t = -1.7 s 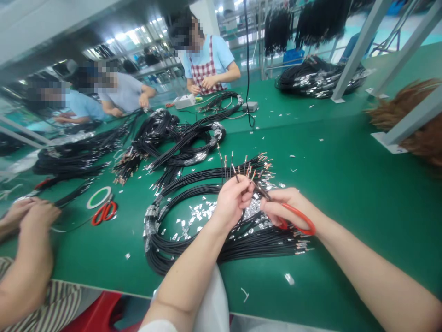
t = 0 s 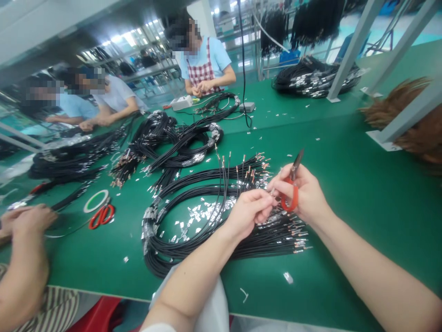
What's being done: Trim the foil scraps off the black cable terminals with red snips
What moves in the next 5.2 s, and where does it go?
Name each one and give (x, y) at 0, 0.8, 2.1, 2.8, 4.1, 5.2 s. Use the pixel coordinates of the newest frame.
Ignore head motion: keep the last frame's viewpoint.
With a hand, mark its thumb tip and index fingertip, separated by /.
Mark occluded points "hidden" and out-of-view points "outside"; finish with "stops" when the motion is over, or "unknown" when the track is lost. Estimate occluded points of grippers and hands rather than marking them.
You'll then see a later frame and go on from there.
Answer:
red-handled snips: (291, 186) (283, 195) (280, 204) (286, 197) stops
left hand: (275, 197)/(274, 204) (269, 193)/(265, 195) (260, 183)/(256, 189) (259, 183)/(255, 186) (268, 191)/(265, 194) (270, 193)/(267, 199)
right hand: (273, 182)/(284, 178) (267, 187)/(274, 185) (262, 198)/(267, 189) (267, 188)/(271, 183) (270, 185)/(275, 183) (266, 189)/(278, 186)

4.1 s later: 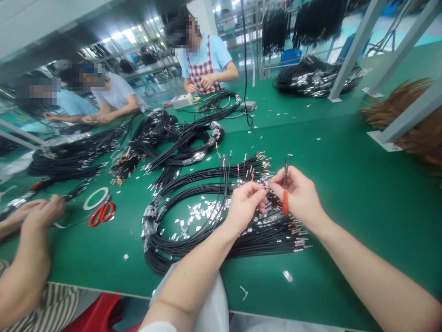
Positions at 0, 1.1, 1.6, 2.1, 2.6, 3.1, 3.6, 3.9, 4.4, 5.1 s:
red-handled snips: (285, 191) (286, 194) (281, 193) (271, 204) (273, 200) (283, 209) (283, 209) (294, 193) (279, 201) (276, 198)
left hand: (268, 189)/(266, 193) (271, 192)/(268, 198) (261, 186)/(260, 189) (256, 180)/(255, 183) (256, 180)/(253, 188) (250, 176)/(248, 183) (250, 177)/(250, 184) (261, 184)/(252, 180) (262, 185)/(256, 184) (262, 186)/(254, 187)
right hand: (271, 184)/(275, 182) (267, 188)/(279, 185) (262, 190)/(271, 184) (251, 198)/(266, 192) (257, 191)/(266, 189) (258, 201)/(270, 216) (262, 193)/(264, 213) (270, 186)/(276, 193) (275, 185)/(275, 186) (280, 183)/(278, 184)

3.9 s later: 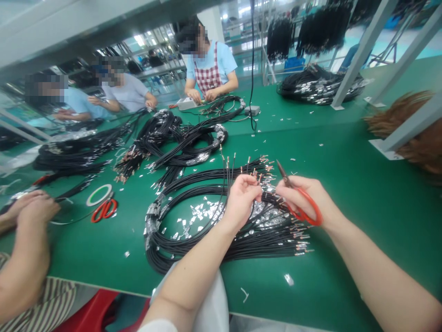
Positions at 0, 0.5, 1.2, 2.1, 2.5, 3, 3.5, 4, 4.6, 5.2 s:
red-handled snips: (297, 196) (281, 205) (278, 201) (329, 205) (352, 207) stops
black cable bundle with copper terminals: (211, 174) (212, 175) (211, 174) (216, 175) (216, 175) (223, 174) (213, 157) (236, 140) (210, 175) (312, 133)
left hand: (264, 186)/(256, 183) (265, 188)/(259, 186) (265, 188)/(257, 189) (202, 168)/(196, 167) (187, 174)/(183, 173) (183, 173)/(181, 172) (167, 176)/(162, 175) (206, 170)/(211, 170) (173, 173)/(177, 186) (228, 176)/(228, 181)
right hand: (273, 189)/(279, 196) (278, 189)/(277, 190) (283, 187)/(280, 188) (314, 211)/(304, 209) (230, 226)/(216, 217) (201, 178)/(203, 172) (209, 161)/(210, 158) (239, 97)/(235, 89) (226, 202)/(202, 170) (308, 143)/(304, 138)

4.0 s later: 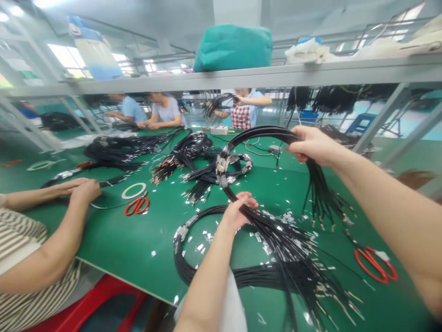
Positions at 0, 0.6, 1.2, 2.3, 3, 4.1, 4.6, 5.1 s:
red-handled snips: (371, 261) (371, 261) (371, 261) (371, 261) (366, 258) (347, 242) (331, 236) (334, 241)
black cable bundle with copper terminals: (269, 175) (242, 198) (334, 186) (301, 169) stops
black cable bundle with foil-covered terminals: (242, 276) (242, 276) (242, 276) (242, 276) (235, 257) (250, 256) (244, 253) (245, 252)
left hand: (247, 194)/(246, 195) (215, 190)/(219, 202) (257, 203)/(254, 208) (280, 236)/(283, 239) (300, 247)/(299, 244) (320, 243)/(318, 245) (313, 240)/(306, 242) (315, 241)/(308, 245)
right hand: (288, 151)/(287, 146) (264, 226)/(245, 194) (331, 192)/(328, 188) (353, 233)/(352, 229) (367, 268)/(361, 250) (328, 234)/(332, 223) (317, 230)/(319, 221) (318, 235)/(321, 226)

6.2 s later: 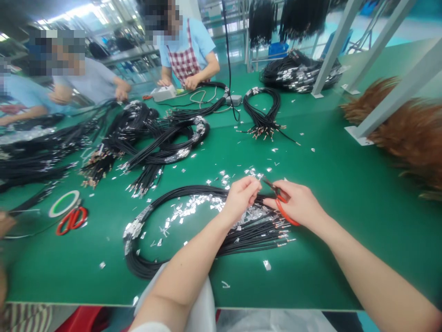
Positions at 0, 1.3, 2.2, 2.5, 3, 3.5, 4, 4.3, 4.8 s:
red-handled snips: (282, 202) (283, 192) (293, 202) (289, 201) (286, 198) (276, 208) (281, 205) (287, 211) (289, 211)
left hand: (261, 180)/(259, 189) (272, 197)/(263, 204) (274, 204)/(275, 208) (268, 192)/(263, 201) (268, 192)/(267, 193) (266, 191)/(268, 193) (264, 188)/(263, 194) (255, 178)/(252, 184) (257, 181)/(253, 188)
right hand: (264, 200)/(271, 193) (276, 197)/(266, 201) (276, 206)/(279, 194) (275, 196)/(277, 194) (267, 190)/(277, 185) (257, 200)/(271, 193) (263, 196)/(272, 194) (262, 204)/(277, 216) (272, 193)/(272, 212)

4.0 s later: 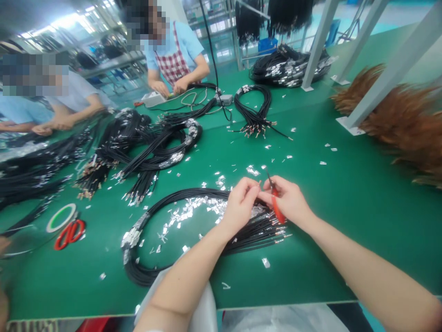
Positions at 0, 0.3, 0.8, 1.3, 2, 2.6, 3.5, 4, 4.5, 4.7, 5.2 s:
red-handled snips: (276, 202) (281, 207) (282, 208) (299, 175) (292, 180) (290, 174) (258, 167) (257, 167) (258, 170) stops
black cable bundle with foil-covered terminals: (200, 232) (199, 231) (200, 231) (203, 229) (203, 230) (200, 232) (192, 230) stops
left hand: (258, 186)/(257, 192) (248, 177)/(246, 183) (250, 180)/(246, 187) (258, 191)/(253, 166) (262, 196)/(259, 188) (254, 175)/(251, 182) (245, 174)/(240, 178) (250, 173)/(240, 176) (245, 171)/(243, 175) stops
right hand: (257, 194)/(266, 191) (256, 202)/(272, 213) (264, 190)/(266, 209) (286, 174)/(289, 167) (282, 177)/(283, 170) (273, 172)/(278, 162) (241, 167)/(249, 158) (241, 165)/(249, 158) (242, 165)/(250, 160) stops

